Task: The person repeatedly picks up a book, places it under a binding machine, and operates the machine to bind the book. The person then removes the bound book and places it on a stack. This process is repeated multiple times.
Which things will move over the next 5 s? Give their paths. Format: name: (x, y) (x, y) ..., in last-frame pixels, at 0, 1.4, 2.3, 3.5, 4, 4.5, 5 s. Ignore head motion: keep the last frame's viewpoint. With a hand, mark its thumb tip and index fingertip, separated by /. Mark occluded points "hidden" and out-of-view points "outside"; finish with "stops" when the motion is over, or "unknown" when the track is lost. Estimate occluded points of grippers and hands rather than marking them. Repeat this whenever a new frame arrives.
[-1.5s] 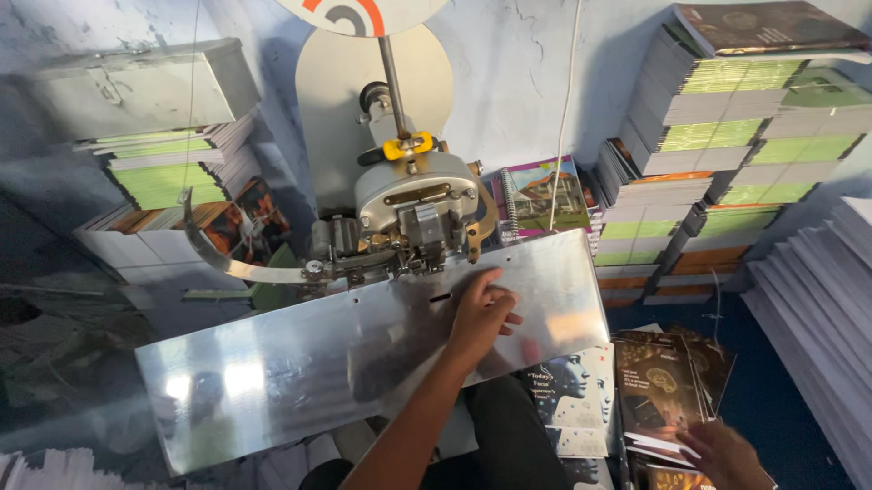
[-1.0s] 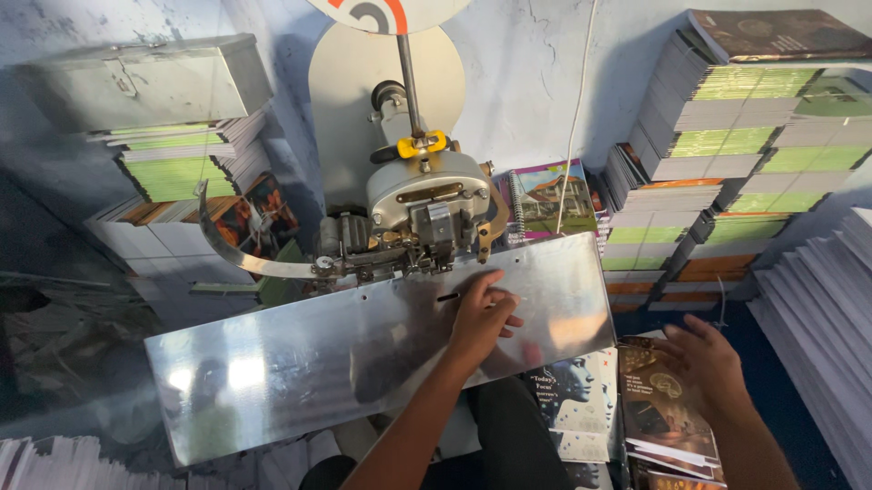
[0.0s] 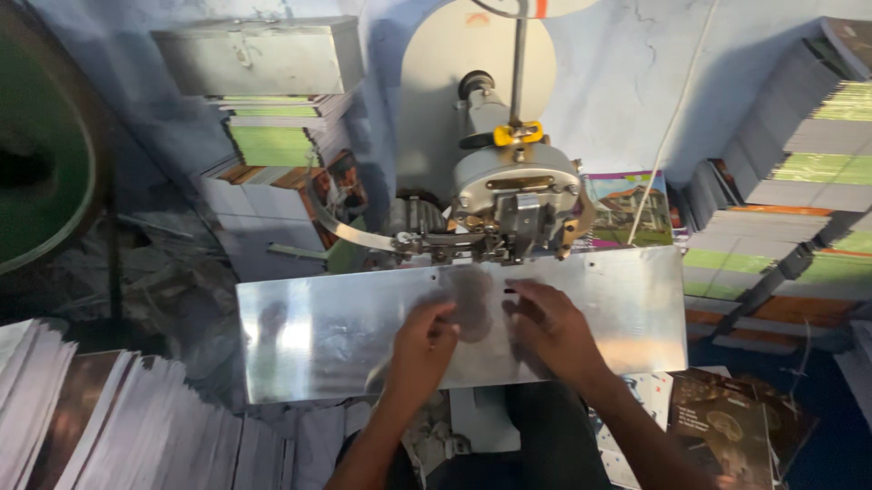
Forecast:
blue and white notebook with face cover: hidden outside outside (225, 352) (297, 341) (316, 342) (314, 341)
left hand: (454, 330)/(449, 304) outside (106, 428)/(91, 392) (234, 330)/(212, 280) (263, 288)/(259, 256) (277, 298)/(270, 270) (277, 299)/(262, 271)
right hand: (518, 320)/(515, 287) (393, 308)/(386, 267) (301, 342)/(314, 292) (323, 336)/(312, 321) (389, 327)/(376, 317) (405, 333)/(396, 317) (406, 329)/(393, 317)

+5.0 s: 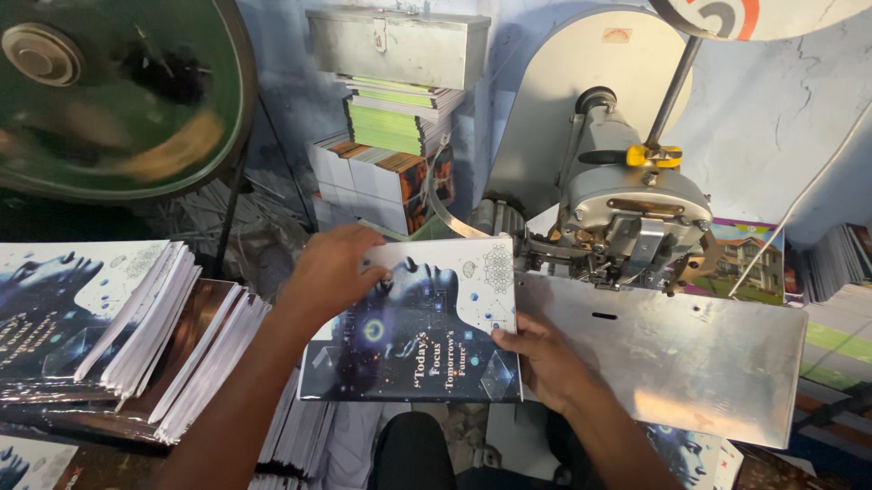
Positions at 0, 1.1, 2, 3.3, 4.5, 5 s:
blue and white notebook with face cover: (410, 323) (356, 329) (332, 289) (437, 328) (518, 342) (542, 342)
left hand: (387, 275)/(379, 246) (290, 383)/(290, 354) (218, 308)/(239, 313) (375, 274)/(355, 277) (448, 286)/(433, 288) (472, 290)/(452, 298)
right hand: (498, 333)/(483, 318) (457, 328)/(449, 309) (430, 347)/(413, 332) (516, 293)/(522, 311) (601, 307)/(609, 324) (623, 313)/(664, 291)

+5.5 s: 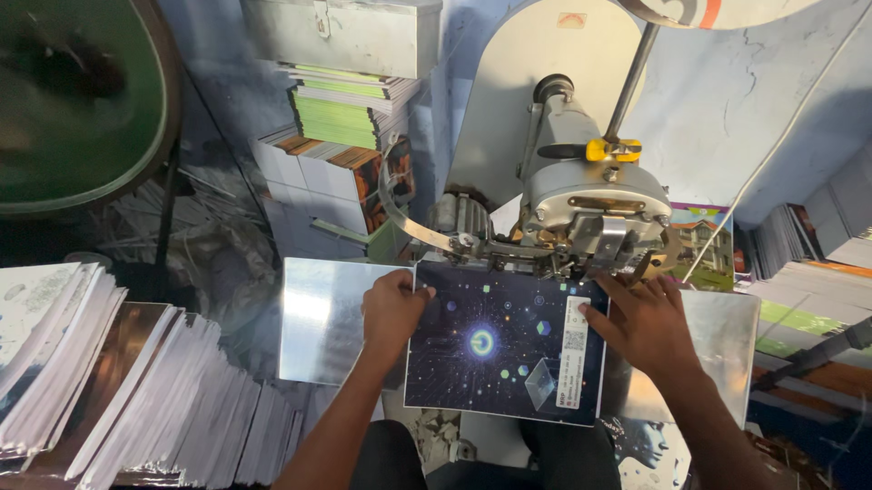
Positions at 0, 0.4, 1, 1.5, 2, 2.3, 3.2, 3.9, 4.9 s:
blue and white notebook with face cover: (505, 342) (507, 341) (547, 344) (576, 349) (599, 355) (628, 359) (637, 360) (703, 368) outside
left hand: (433, 292)/(413, 301) (433, 285)/(406, 270) (468, 296)/(471, 281) (494, 305)/(497, 279) (514, 310)/(517, 285) (542, 319)/(546, 291) (549, 327)/(554, 294) (647, 381)/(625, 351) (826, 365)/(824, 380)
right hand: (587, 314)/(600, 273) (586, 309)/(600, 272) (588, 317)/(596, 275) (615, 320)/(618, 274) (595, 317)/(602, 275) (585, 315)/(602, 275) (620, 328)/(625, 301) (703, 331)/(707, 293) (806, 468)/(859, 402)

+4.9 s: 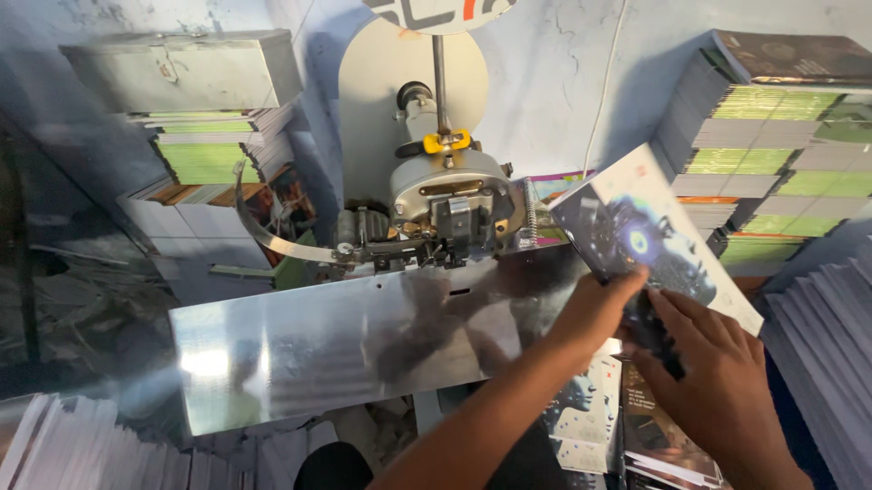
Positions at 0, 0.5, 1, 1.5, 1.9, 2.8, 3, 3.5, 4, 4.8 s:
blue and white notebook with face cover: (654, 259) (678, 283) (695, 271) (680, 288) (748, 317) (626, 397) stops
left hand: (642, 272)/(649, 285) (628, 270)/(629, 279) (617, 296)/(618, 277) (613, 285)/(610, 264) (573, 287)/(558, 268) (569, 302)/(562, 280) (563, 300)/(557, 278) (502, 309)/(497, 282) (429, 319)/(422, 296) (292, 342)/(278, 314)
right hand: (639, 358)/(660, 294) (727, 368)/(713, 345) (736, 373)/(737, 349) (718, 369)/(718, 355) (771, 393)/(773, 375) (703, 395)/(710, 389) (662, 340)/(704, 318) (564, 312)/(588, 275) (473, 320)/(473, 282) (344, 325)/(328, 284)

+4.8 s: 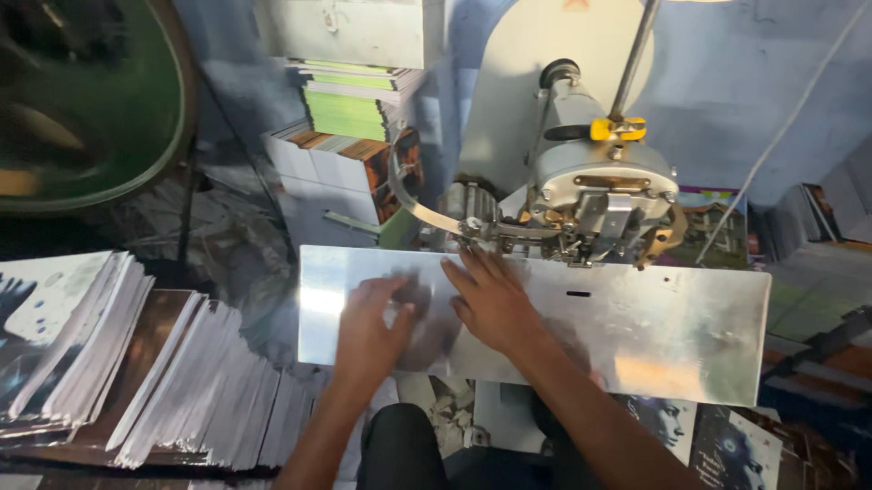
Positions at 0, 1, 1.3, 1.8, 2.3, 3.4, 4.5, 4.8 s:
blue and white notebook with face cover: (33, 327) outside outside outside (20, 376) (176, 328) (404, 329) (410, 333)
left hand: (408, 308)/(401, 278) (92, 370)/(10, 342) (82, 392)/(47, 349) (122, 395)/(112, 360) (155, 393)/(170, 355) (271, 393)/(232, 348) (375, 283)/(373, 255) (378, 293)/(375, 258)
right hand: (453, 304)/(447, 261) (428, 302)/(430, 253) (429, 300)/(430, 253) (430, 302)/(431, 255) (364, 315)/(377, 281) (312, 318)/(308, 303) (490, 333)/(483, 307) (495, 338)/(487, 315)

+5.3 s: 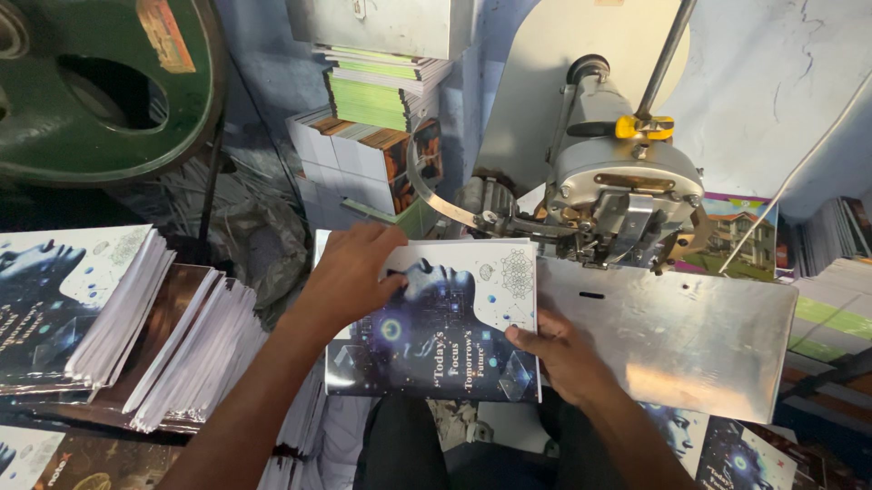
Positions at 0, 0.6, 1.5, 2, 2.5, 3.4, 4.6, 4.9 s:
blue and white notebook with face cover: (432, 318) (438, 321) (357, 333) (314, 311) (290, 281) (365, 299) (438, 313) (470, 313)
left hand: (402, 281)/(402, 246) (359, 266)/(346, 246) (292, 378)/(294, 350) (236, 363)/(243, 330) (124, 280)/(191, 289) (296, 251)/(295, 250) (372, 259)/(357, 270) (403, 263)/(390, 272)
right hand: (514, 335)/(505, 316) (520, 335)/(512, 315) (463, 338)/(482, 288) (438, 378)/(416, 352) (391, 337)/(375, 327) (439, 264)/(449, 293) (514, 272)/(539, 299) (547, 274)/(570, 302)

